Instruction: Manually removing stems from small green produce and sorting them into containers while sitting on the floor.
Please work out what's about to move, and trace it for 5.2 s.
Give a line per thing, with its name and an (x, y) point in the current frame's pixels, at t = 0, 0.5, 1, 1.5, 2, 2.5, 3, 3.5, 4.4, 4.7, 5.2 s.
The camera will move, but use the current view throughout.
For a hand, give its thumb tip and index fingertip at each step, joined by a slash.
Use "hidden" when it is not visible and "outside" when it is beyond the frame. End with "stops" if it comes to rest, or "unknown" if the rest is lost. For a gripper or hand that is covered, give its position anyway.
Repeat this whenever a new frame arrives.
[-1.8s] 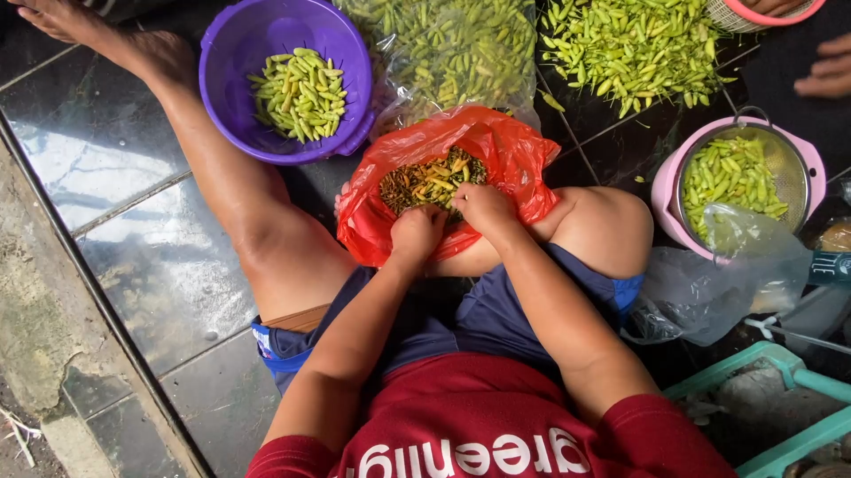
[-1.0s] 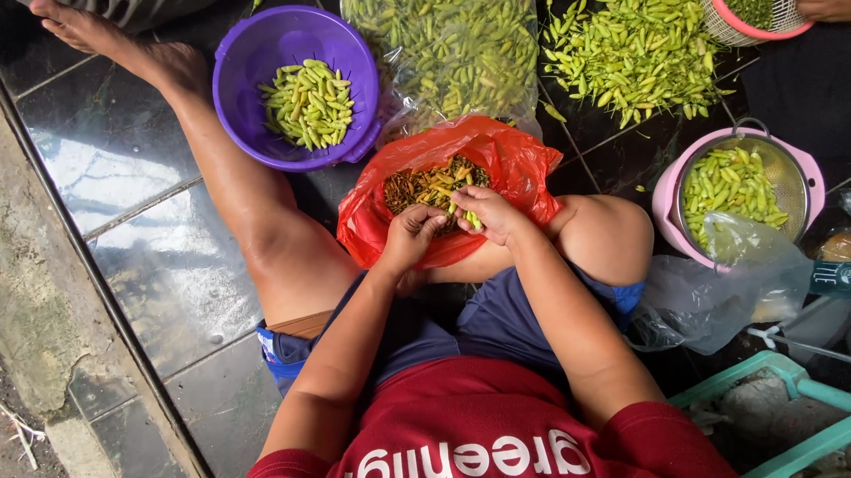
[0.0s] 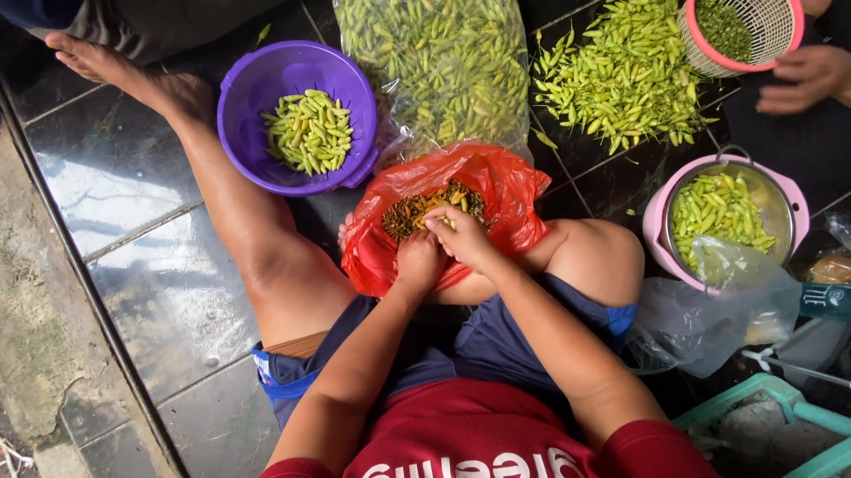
red plastic bag: (444, 218) (444, 218) (444, 218) (444, 218) (444, 218) (435, 201) (434, 209) (438, 197) stops
handful of green chilies: (447, 222) (464, 183) (453, 224) (456, 239) (468, 229) (481, 172) (452, 202) (455, 209) (460, 225) (459, 221) hidden
left hand: (446, 247)/(438, 239) (441, 233)/(434, 232) (434, 241)/(433, 243) (442, 243)/(432, 258) (419, 238)/(413, 236) (402, 195)/(396, 192) (417, 226)/(412, 213) (370, 190)/(381, 186) (439, 223)/(439, 230) (426, 215)/(428, 217) (408, 215)/(410, 217)
right hand: (429, 218)/(426, 213) (437, 174)/(441, 140) (436, 222)/(442, 222) (442, 212)/(444, 227) (451, 206)/(454, 211) (467, 155)/(470, 155) (447, 205)/(446, 194) (434, 198)/(437, 193) (439, 193)/(444, 206) (445, 190)/(446, 206) (332, 83)/(337, 91)

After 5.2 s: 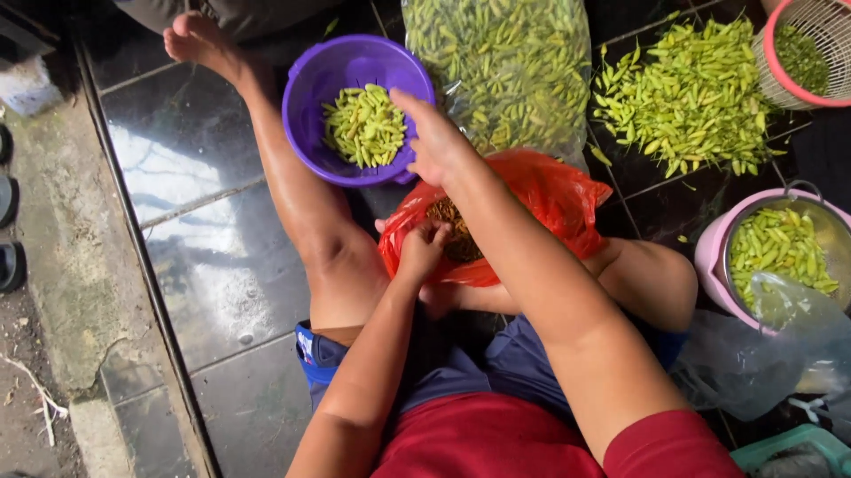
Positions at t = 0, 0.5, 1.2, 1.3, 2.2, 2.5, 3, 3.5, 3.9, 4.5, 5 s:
red plastic bag: (499, 215) (480, 214) stops
handful of green chilies: hidden hidden hidden (472, 223) (463, 243) (469, 236) (477, 240) (485, 244) (470, 237) (488, 228) (465, 235)
left hand: (446, 228)/(448, 230) (450, 209)/(429, 199) (465, 260)/(465, 258) (456, 247)/(459, 245) (456, 249)/(457, 252) (462, 257)/(462, 258) (463, 269)/(457, 264) (455, 252)/(454, 247) (460, 244)/(461, 243) (439, 263)/(435, 255) (444, 260)/(436, 248)
right hand: (398, 92)/(396, 100) (508, 177)/(517, 163) (475, 235)/(481, 226) (469, 235)/(468, 214) (464, 237)/(470, 240) (474, 225)/(472, 230) (476, 249)/(478, 240) (473, 246)/(480, 239) (469, 235)/(469, 236) (485, 215)/(486, 212) (460, 249)/(466, 243)

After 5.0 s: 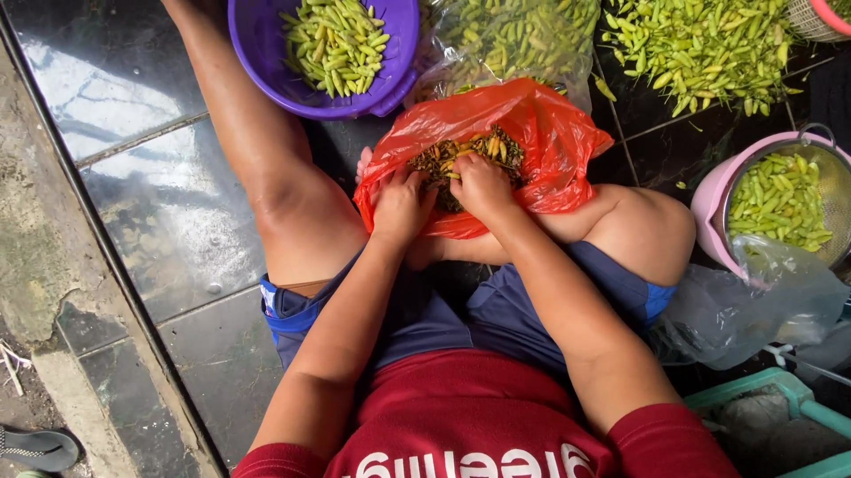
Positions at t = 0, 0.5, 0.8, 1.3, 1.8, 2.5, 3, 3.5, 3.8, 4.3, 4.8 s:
handful of green chilies: (459, 166) (468, 167) (475, 166) (473, 168) (464, 186) (467, 175) (512, 117) (503, 144) (484, 158) (456, 181) (465, 169)
left hand: (434, 195)/(425, 180) (433, 169)/(434, 169) (437, 169)/(440, 174) (447, 183)/(448, 179) (431, 162)/(432, 161) (427, 162)/(424, 159) (428, 148)/(414, 138) (464, 229)/(464, 213) (448, 178)/(451, 175) (446, 173)/(443, 181) (433, 167)/(435, 177)
right hand: (452, 182)/(459, 174) (449, 168)/(446, 164) (450, 170)/(450, 162) (454, 170)/(451, 166) (454, 168)/(453, 165) (459, 177)/(450, 166) (507, 88)/(501, 88) (500, 149)/(510, 147) (481, 163)/(485, 154) (455, 188)/(460, 179) (467, 176)/(468, 171)

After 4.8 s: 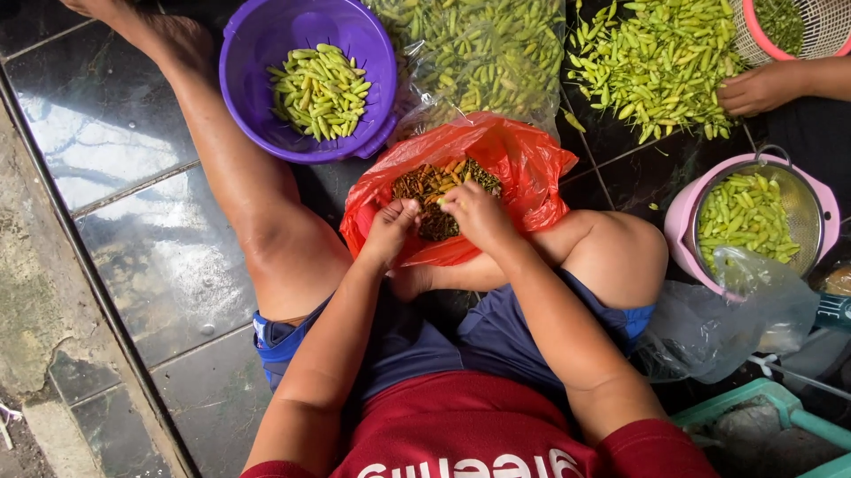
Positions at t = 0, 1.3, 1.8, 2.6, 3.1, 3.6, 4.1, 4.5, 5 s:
handful of green chilies: (444, 202) (452, 215) (449, 216) (498, 187) (489, 190) (484, 196) (470, 199) (473, 210) (493, 175)
left hand: (415, 201)/(417, 211) (437, 216)/(437, 220) (430, 210)/(432, 216) (442, 215)/(438, 209) (445, 215)/(438, 211) (449, 216)/(435, 211) (450, 211)/(443, 209) (450, 211)/(447, 215) (453, 245)/(448, 241)
right hand: (447, 208)/(448, 203) (447, 220)/(452, 212) (444, 220)/(446, 212) (497, 166)/(499, 167) (475, 194)/(474, 186) (467, 199)/(466, 192) (453, 202)/(454, 197) (461, 192)/(460, 192) (481, 177)/(479, 175)

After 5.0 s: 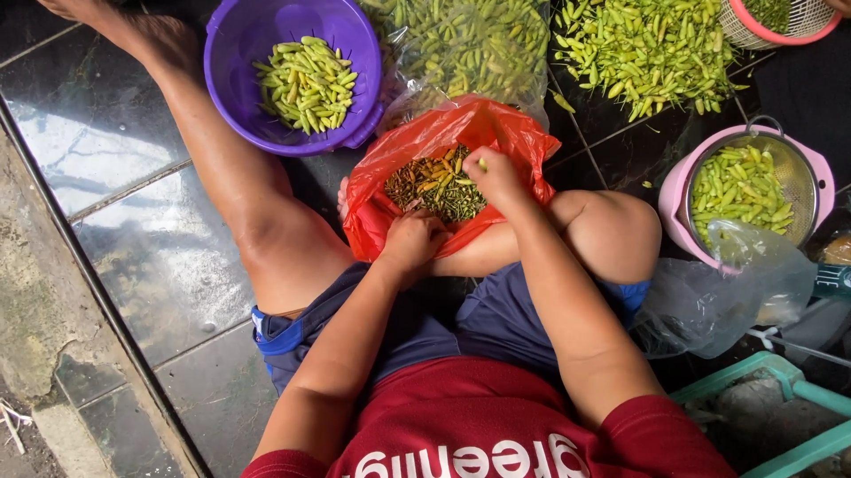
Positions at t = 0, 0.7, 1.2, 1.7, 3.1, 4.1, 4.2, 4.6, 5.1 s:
handful of green chilies: (481, 163) (461, 193) (459, 202) (457, 209) (461, 195) (478, 190) (473, 185) hidden hidden
left hand: (445, 237)/(441, 232) (436, 201)/(444, 203) (441, 204)/(444, 204) (437, 208)/(439, 208) (438, 206)/(437, 207) (412, 200)/(411, 194) (416, 204)/(413, 198) (427, 219)/(419, 215) (429, 219)/(423, 210)
right hand: (469, 166)/(468, 165) (449, 185)/(448, 181) (447, 185)/(448, 192) (443, 185)/(447, 194) (437, 189)/(440, 186) (470, 164)/(471, 163) (464, 175)/(460, 170) (446, 184)/(442, 175) (449, 191)/(441, 177)

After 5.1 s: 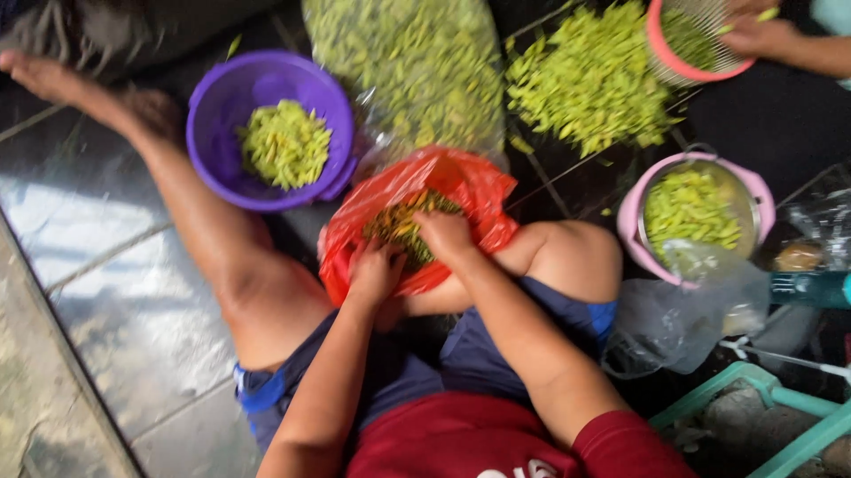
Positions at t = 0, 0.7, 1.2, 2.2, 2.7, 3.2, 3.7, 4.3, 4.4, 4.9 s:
handful of green chilies: hidden hidden hidden hidden (422, 239) (419, 243) (439, 216) (435, 226) (434, 227) (431, 235)
left hand: (405, 259)/(399, 251) (405, 247)/(397, 249) (399, 242)/(399, 249) (413, 265)/(403, 262) (400, 243)/(397, 241) (390, 234)/(395, 238) (405, 252)/(403, 243) (413, 266)/(408, 263) (410, 262)/(407, 259) (407, 242)/(409, 242)
right hand: (422, 231)/(413, 219) (409, 247)/(409, 239) (406, 244)/(404, 242) (425, 233)/(420, 225) (414, 246)/(412, 238) (406, 222)/(406, 225) (429, 196)/(433, 195) (423, 236)/(415, 229) (420, 236)/(418, 229) (412, 228)/(416, 225)

